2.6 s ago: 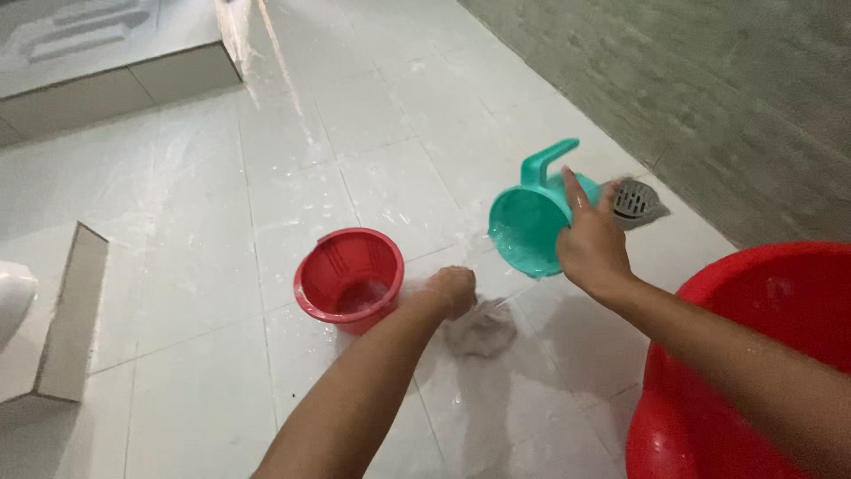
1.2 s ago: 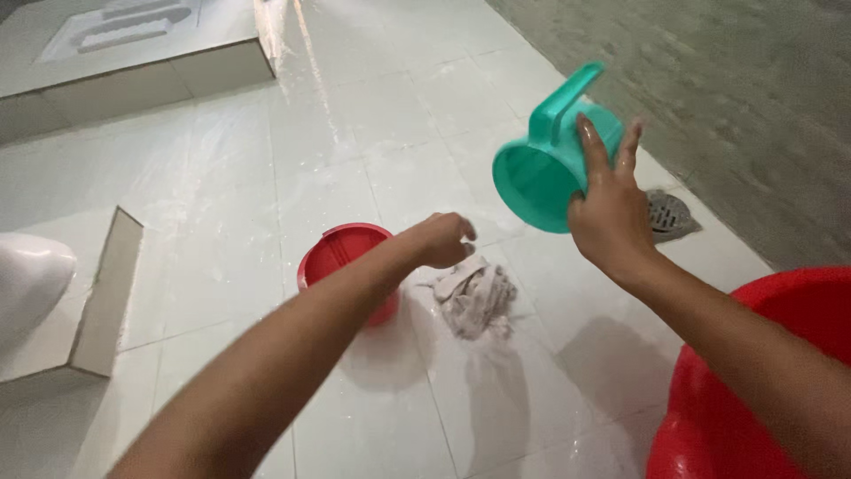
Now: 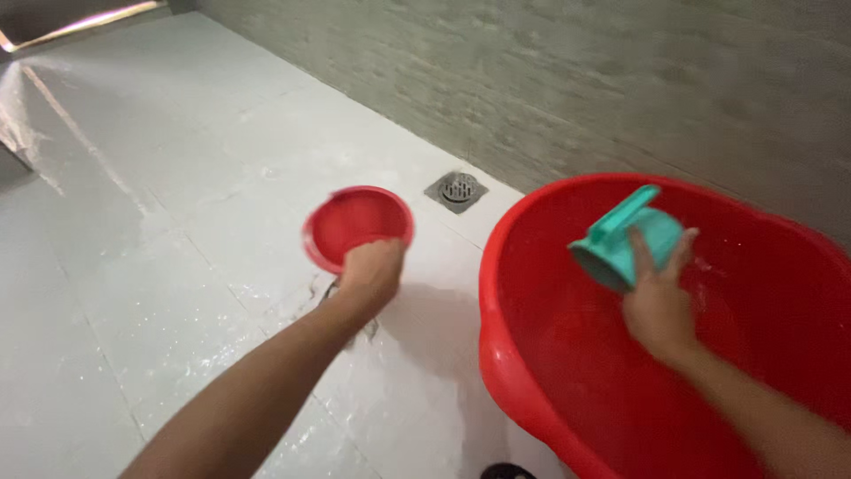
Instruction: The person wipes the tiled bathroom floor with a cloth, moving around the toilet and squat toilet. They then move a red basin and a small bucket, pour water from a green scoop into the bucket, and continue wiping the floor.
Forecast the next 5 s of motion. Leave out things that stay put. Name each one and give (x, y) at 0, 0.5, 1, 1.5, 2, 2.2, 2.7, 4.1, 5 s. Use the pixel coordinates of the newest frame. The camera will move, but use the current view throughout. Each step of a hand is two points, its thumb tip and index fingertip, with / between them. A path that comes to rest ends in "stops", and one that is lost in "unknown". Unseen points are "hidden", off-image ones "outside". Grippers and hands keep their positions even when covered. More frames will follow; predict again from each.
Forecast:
green plastic scoop: (628, 249) (580, 283) (499, 169) (465, 149) (577, 194) (578, 224) (540, 258) (417, 177) (417, 184)
small red bucket: (358, 232) (400, 285) (383, 284) (379, 277) (402, 286) (406, 272) (377, 271) (380, 290) (380, 290)
wet off-white cloth: (348, 314) (348, 314) (348, 314) (348, 314) (348, 314) (348, 314) (348, 314) (348, 314) (258, 231)
left hand: (385, 265)/(386, 263) (432, 310)/(424, 306) (445, 275)/(428, 261) (422, 306)/(412, 290) (384, 247)/(383, 265) (353, 234)/(367, 252) (368, 243)/(354, 244) (301, 269)/(298, 261) (210, 195)/(230, 208)
right hand: (641, 289)/(639, 224) (584, 291)/(592, 292) (512, 203)/(547, 132) (480, 194)/(490, 116) (577, 228)/(617, 171) (575, 255)/(609, 193) (547, 287)/(578, 242) (431, 208)/(454, 143) (435, 211)/(465, 157)

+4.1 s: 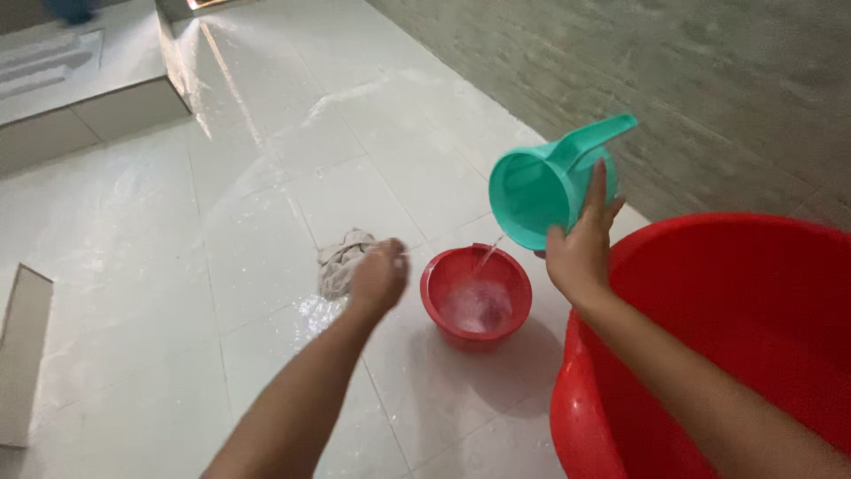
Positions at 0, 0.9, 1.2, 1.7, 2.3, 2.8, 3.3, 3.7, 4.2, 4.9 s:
green plastic scoop: (551, 192) (548, 199) (598, 185) (595, 219) (567, 220) (557, 220) (553, 223) (578, 213) (594, 214) (581, 219)
wet off-white cloth: (344, 265) (382, 222) (423, 119) (482, 293) (488, 308) (483, 306) (490, 311) (494, 224) (480, 306) (474, 292)
left hand: (403, 256)/(401, 247) (343, 171)/(356, 186) (348, 44)/(389, 63) (503, 315)/(488, 289) (484, 334)/(485, 313) (469, 320)/(467, 315) (478, 328)/(471, 315) (488, 175)/(487, 177) (475, 300)/(474, 283) (469, 268)/(480, 255)
right hand: (557, 229)/(607, 162) (562, 233)/(614, 179) (610, 228)/(677, 174) (611, 253)/(667, 202) (584, 252)/(624, 189) (575, 252)/(607, 187) (571, 258)/(600, 193) (598, 242)/(645, 198) (615, 245)/(672, 196) (605, 253)/(652, 199)

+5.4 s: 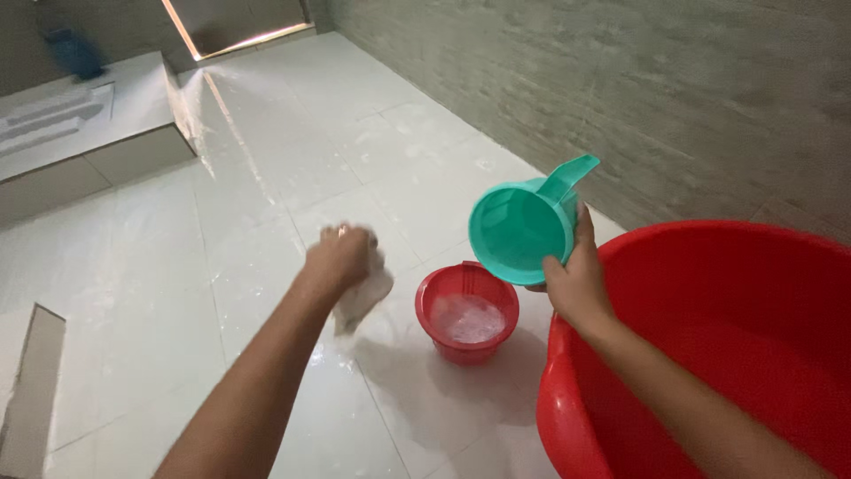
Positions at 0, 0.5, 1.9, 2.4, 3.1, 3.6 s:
green plastic scoop: (524, 230) (621, 232) (666, 325) (673, 295) (573, 190) (429, 236)
small red bucket: (467, 311) (461, 310) (475, 293) (468, 285) stops
wet off-white cloth: (362, 293) (354, 340) (354, 340) (354, 340) (364, 333) (370, 350)
left hand: (369, 261)/(374, 245) (452, 358)/(456, 336) (485, 318)/(483, 297) (444, 334)/(465, 287) (375, 332)/(367, 326) (373, 328)/(357, 315)
right hand: (547, 259)/(578, 194) (625, 265)/(689, 214) (654, 356)/(677, 347) (674, 313)/(674, 333) (578, 218)/(607, 229) (440, 261)/(484, 215)

